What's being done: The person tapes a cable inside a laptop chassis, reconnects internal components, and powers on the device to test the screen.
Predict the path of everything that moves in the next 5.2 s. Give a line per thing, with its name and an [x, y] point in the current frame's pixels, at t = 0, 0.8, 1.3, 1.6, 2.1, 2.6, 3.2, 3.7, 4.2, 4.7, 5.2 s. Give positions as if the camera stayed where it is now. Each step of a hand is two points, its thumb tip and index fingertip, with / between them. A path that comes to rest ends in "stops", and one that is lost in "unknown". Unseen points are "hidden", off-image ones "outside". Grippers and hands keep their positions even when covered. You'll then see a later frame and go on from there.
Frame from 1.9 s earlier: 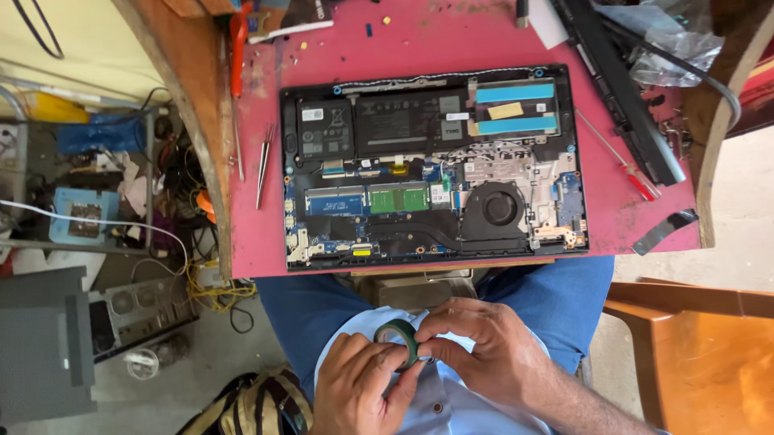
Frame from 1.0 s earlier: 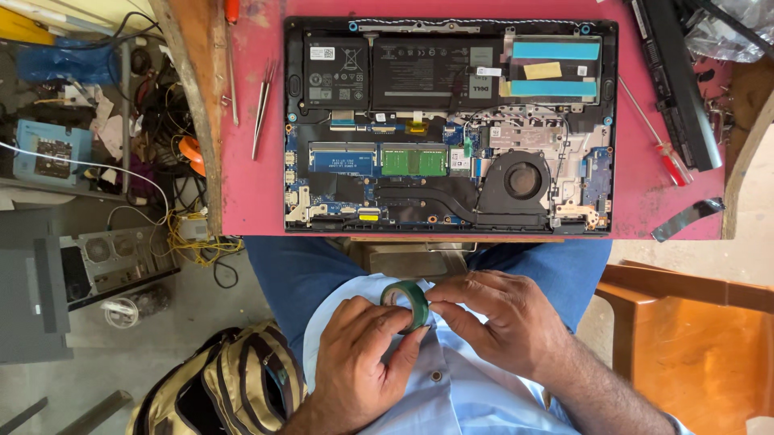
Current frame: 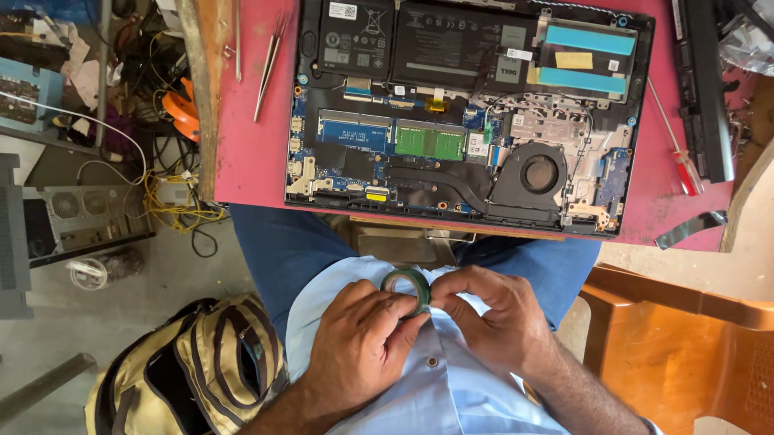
green tape roll: [405, 291] [399, 288] [394, 287] [399, 289] [396, 291] [397, 293] [401, 329] [270, 93] outside outside outside
small piece of green tape: hidden hidden hidden hidden hidden hidden hidden hidden hidden [465, 286] [454, 271]
left hand: [424, 320]/[412, 304] [416, 320]/[408, 301] [412, 315]/[401, 302] [415, 322]/[405, 300] [417, 317]/[403, 299] [423, 325]/[407, 302] [417, 366]/[402, 350] [282, 137]/[269, 110] outside [484, 293]/[474, 259] [445, 278]/[447, 264]
right hand: [437, 301]/[439, 292] [432, 296]/[435, 284] [450, 293]/[448, 274] [427, 297]/[427, 281] [454, 277]/[451, 266] [424, 302]/[426, 289] [607, 303]/[615, 300] [514, 296]/[517, 291] [582, 302]/[585, 295] [481, 292]/[478, 286] [472, 274]/[459, 272]

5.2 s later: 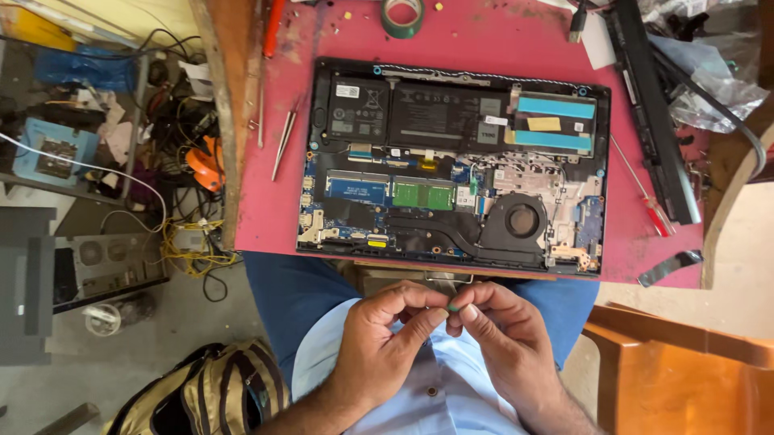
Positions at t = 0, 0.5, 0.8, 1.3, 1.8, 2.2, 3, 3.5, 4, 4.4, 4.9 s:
small piece of green tape: [451, 308] [459, 300] [455, 308] [447, 308] [447, 304] [450, 299] [451, 308] [451, 313] [454, 314] [473, 257] [498, 182]
left hand: [442, 314]/[444, 300] [438, 313]/[435, 314] [447, 318]/[447, 318] [437, 310]/[429, 312] [434, 308]/[434, 308] [435, 309]/[434, 294] [444, 311]/[440, 315] [449, 322]/[444, 318] [454, 321]/[441, 320] [374, 304]/[367, 299] [324, 306]/[320, 304]
right hand: [468, 312]/[456, 309] [477, 304]/[464, 301] [471, 305]/[462, 305] [465, 308]/[455, 297] [463, 309]/[480, 283] [471, 304]/[493, 280] [466, 311]/[490, 284] [462, 317]/[480, 290] [464, 320]/[486, 292] [550, 214]/[592, 188] [508, 182]/[525, 135]

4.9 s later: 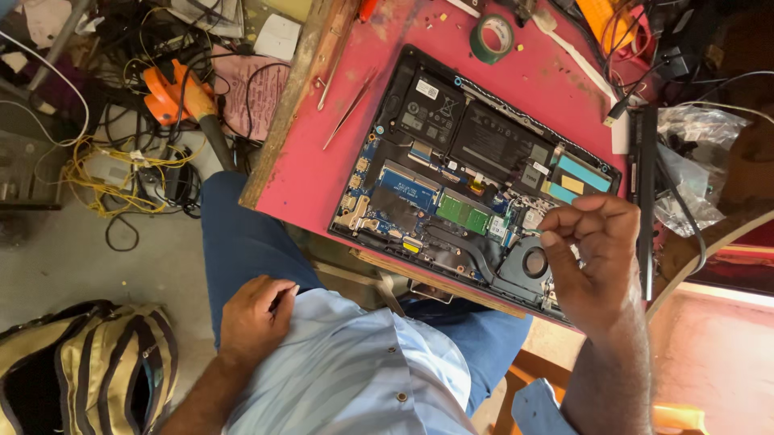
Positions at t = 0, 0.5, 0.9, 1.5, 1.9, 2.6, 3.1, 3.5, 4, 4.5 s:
small piece of green tape: [538, 232] [517, 234] [509, 228] [512, 226] [517, 225] [510, 225] stops
right hand: [544, 235]/[582, 203] [525, 232]/[548, 197] [517, 231]/[539, 198] [521, 226]/[542, 194] [526, 225]/[547, 191] [518, 226]/[539, 195] [511, 225]/[530, 191] [513, 227]/[533, 196] [522, 237]/[537, 218] [523, 235]/[531, 213]

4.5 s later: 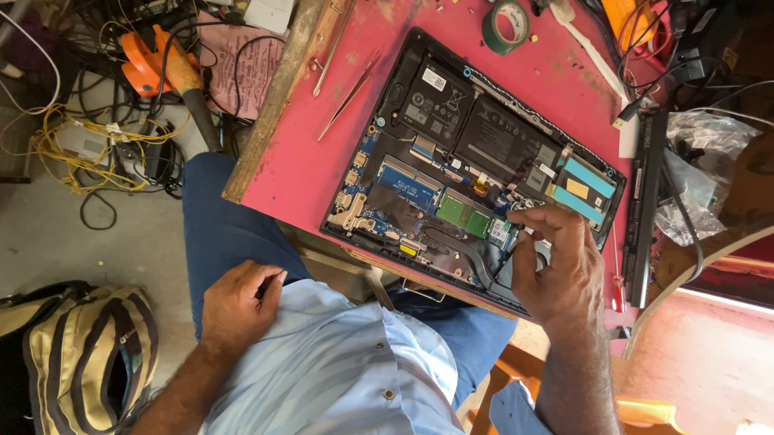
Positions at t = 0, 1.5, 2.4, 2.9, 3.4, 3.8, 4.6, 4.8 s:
small piece of green tape: [509, 221] [519, 233] stops
black tape strip: [619, 332] [619, 332] [619, 332] [619, 332] [618, 357] [559, 358] [411, 360] [416, 353]
left hand: [282, 276]/[277, 272] [281, 276]/[277, 273] [273, 200]/[266, 185] [274, 207]/[266, 186] [283, 278]/[277, 248] [294, 284]/[289, 267] [401, 351]/[398, 341] [407, 352]/[401, 338]
right hand: [527, 234]/[538, 213] [521, 284]/[523, 245] [663, 432]/[681, 434] [654, 386]/[675, 390] [630, 362]/[667, 374] [560, 411]/[597, 388] [412, 380]/[433, 320] [422, 363]/[429, 328]

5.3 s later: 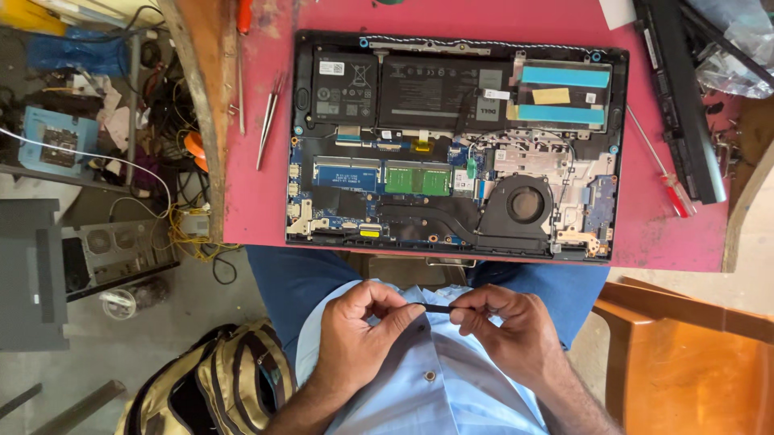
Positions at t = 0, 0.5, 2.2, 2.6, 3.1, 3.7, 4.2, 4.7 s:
left hand: [418, 312]/[400, 306] [416, 315]/[406, 308] [363, 274]/[339, 243] [309, 271]/[260, 252] [285, 246]/[270, 224] [299, 295]/[268, 278] [323, 294]/[291, 284] [314, 290]/[287, 248]
right hand: [457, 316]/[460, 310] [461, 321]/[461, 318] [557, 321]/[616, 309] [573, 264]/[615, 243] [584, 257]/[600, 242] [589, 280]/[619, 264] [614, 338]/[622, 337] [340, 305]/[328, 285]

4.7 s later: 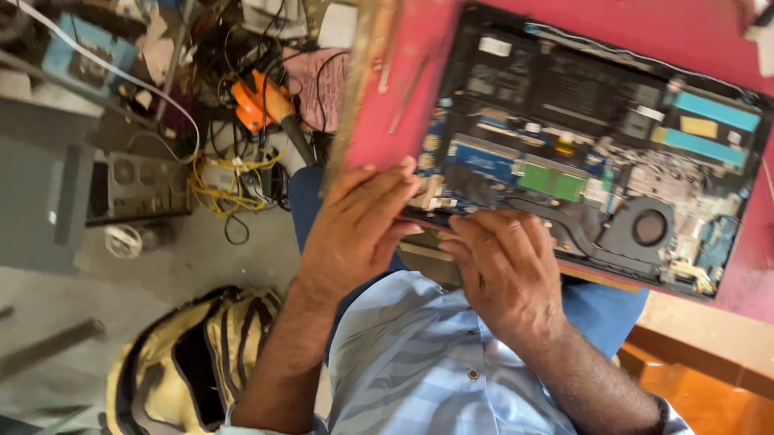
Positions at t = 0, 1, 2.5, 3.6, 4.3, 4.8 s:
left hand: [416, 228]/[414, 179] [388, 215]/[392, 179] [383, 212]/[385, 184] [379, 223]/[379, 186] [378, 218]/[383, 182] [376, 226]/[382, 191]
right hand: [447, 245]/[456, 219] [428, 223]/[423, 199] [429, 217]/[432, 207] [432, 220]/[429, 216] [426, 216]/[433, 213] [424, 231]/[430, 222]

